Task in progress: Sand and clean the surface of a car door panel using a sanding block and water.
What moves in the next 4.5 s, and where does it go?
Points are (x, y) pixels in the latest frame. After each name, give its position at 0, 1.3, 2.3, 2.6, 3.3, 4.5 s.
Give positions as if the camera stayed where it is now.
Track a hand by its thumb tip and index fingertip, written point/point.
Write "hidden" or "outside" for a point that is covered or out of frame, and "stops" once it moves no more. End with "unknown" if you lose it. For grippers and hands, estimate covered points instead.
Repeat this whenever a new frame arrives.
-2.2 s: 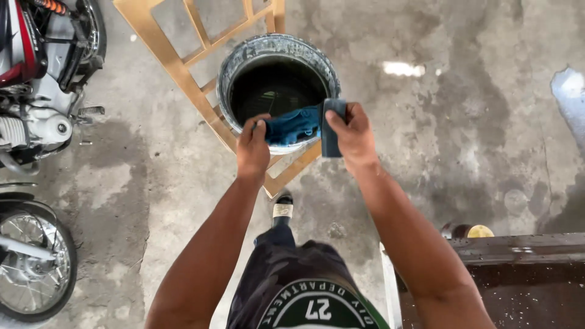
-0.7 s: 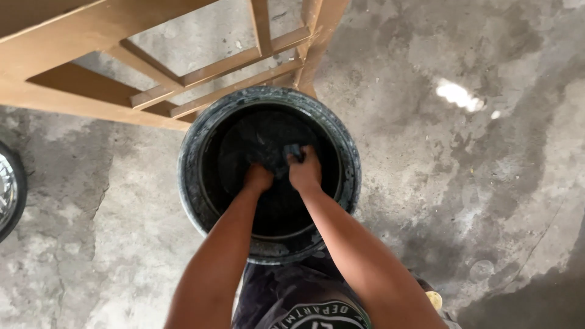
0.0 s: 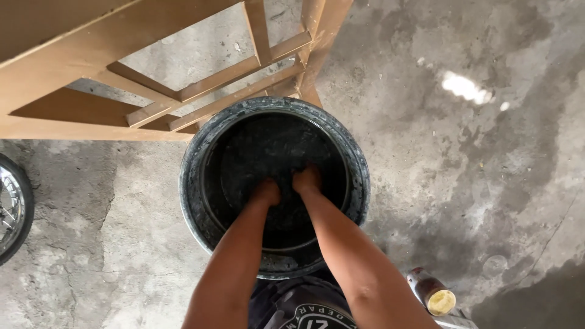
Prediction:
blue cloth: hidden (332, 197) outside outside outside outside
dark sanding block: hidden (340, 218) outside outside outside outside
left hand: (280, 179)/(277, 172) (352, 201)/(334, 194) outside outside outside outside
right hand: (292, 173)/(297, 164) (350, 197)/(350, 193) outside outside outside outside

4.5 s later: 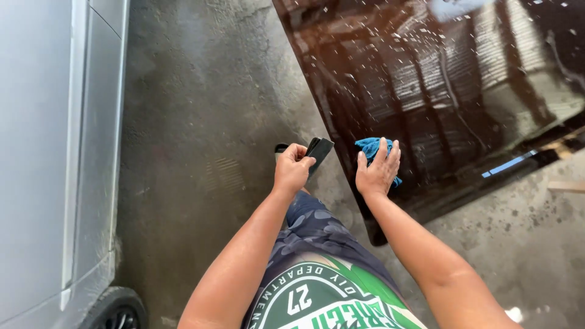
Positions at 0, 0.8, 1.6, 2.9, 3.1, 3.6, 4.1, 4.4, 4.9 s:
blue cloth: (373, 149) outside outside outside outside outside outside outside outside
dark sanding block: (316, 154) outside outside outside outside outside outside outside outside
left hand: (314, 157)/(311, 155) outside outside outside outside outside outside outside outside
right hand: (358, 155)/(385, 139) outside outside outside outside outside outside outside outside

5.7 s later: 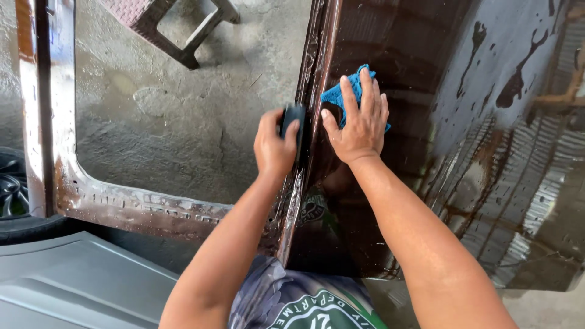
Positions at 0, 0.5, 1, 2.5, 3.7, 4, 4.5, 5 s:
blue cloth: (346, 94) (345, 95) (344, 95) (343, 96) (321, 163) (320, 170) stops
dark sanding block: (293, 127) (303, 107) (308, 98) (286, 173) (272, 223) (288, 170) (286, 182) (265, 223)
left hand: (295, 123)/(282, 111) (303, 104)/(291, 92) (307, 99)/(298, 85) (285, 170)/(276, 158) (271, 219)/(262, 206) (284, 171)/(276, 161) (288, 183)/(277, 173) (267, 222)/(256, 211)
right hand: (324, 114)/(344, 78) (325, 114)/(344, 78) (323, 112)/(343, 79) (323, 114)/(342, 80) (307, 183)/(318, 150) (308, 187)/(317, 157) stops

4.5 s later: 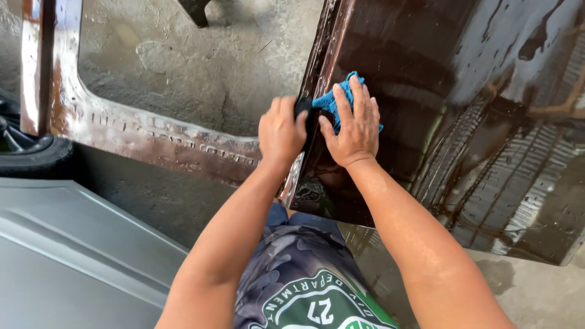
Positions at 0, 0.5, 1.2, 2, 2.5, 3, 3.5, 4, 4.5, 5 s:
blue cloth: (336, 101) (336, 101) (342, 116) (333, 131) stops
dark sanding block: (303, 111) (277, 154) (287, 122) (267, 196) (257, 186) (257, 175) (264, 179) (261, 174) (261, 176) (270, 152)
left hand: (305, 113)/(295, 100) (279, 153)/(269, 140) (288, 128)/(279, 114) (268, 201)/(263, 184) (255, 184)/(249, 168) (253, 178)/(250, 164) (262, 185)/(258, 168) (258, 180)/(256, 164) (262, 173)/(253, 161) (268, 154)/(258, 146)
right hand: (323, 120)/(337, 85) (322, 118)/(336, 86) (318, 131)/(339, 101) (313, 146)/(331, 118) stops

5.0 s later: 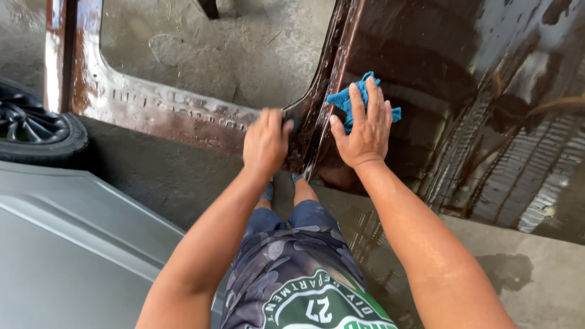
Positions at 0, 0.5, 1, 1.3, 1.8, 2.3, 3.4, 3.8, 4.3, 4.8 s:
blue cloth: (355, 99) (355, 99) (355, 100) (354, 101) (354, 101) (352, 102) (354, 102) (354, 102) (335, 88) (308, 149)
dark sanding block: (290, 123) (289, 124) (297, 133) (303, 118) (283, 135) (280, 137) (303, 124) (308, 104) (258, 140) (241, 146)
left hand: (288, 126)/(278, 118) (292, 127)/(281, 120) (298, 132)/(289, 124) (304, 115)/(293, 110) (285, 139)/(277, 128) (280, 140)/(274, 135) (298, 136)/(297, 118) (304, 122)/(305, 104) (258, 154)/(257, 137) (244, 157)/(236, 144)
right hand: (333, 119)/(353, 84) (333, 118)/(353, 85) (333, 119)/(353, 86) (333, 119)/(353, 86) (333, 119)/(352, 88) (332, 120)/(352, 87) (332, 120)/(352, 88) (332, 121)/(353, 87) (329, 102)/(327, 77) (299, 164)/(289, 154)

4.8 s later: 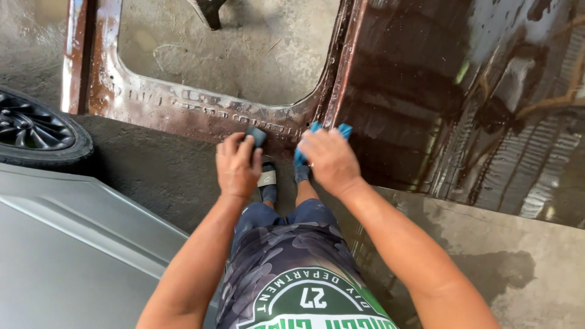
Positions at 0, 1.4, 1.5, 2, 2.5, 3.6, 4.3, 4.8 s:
blue cloth: (320, 139) (327, 115) (327, 116) (327, 115) (327, 114) (247, 114) (248, 121) (350, 94)
dark sanding block: (255, 138) (226, 128) (282, 150) (283, 151) (294, 156) (210, 128) (213, 122) (291, 147)
left hand: (258, 149)/(251, 137) (236, 140)/(228, 130) (275, 161)/(271, 148) (281, 164)/(277, 150) (293, 171)/(291, 154) (218, 135)/(207, 124) (219, 138)/(210, 125) (286, 160)/(286, 146)
right hand: (312, 154)/(302, 144) (315, 127)/(316, 107) (315, 128)/(317, 108) (316, 127)/(317, 107) (315, 129)/(315, 108) (250, 126)/(245, 112) (243, 142)/(234, 127) (352, 114)/(352, 100)

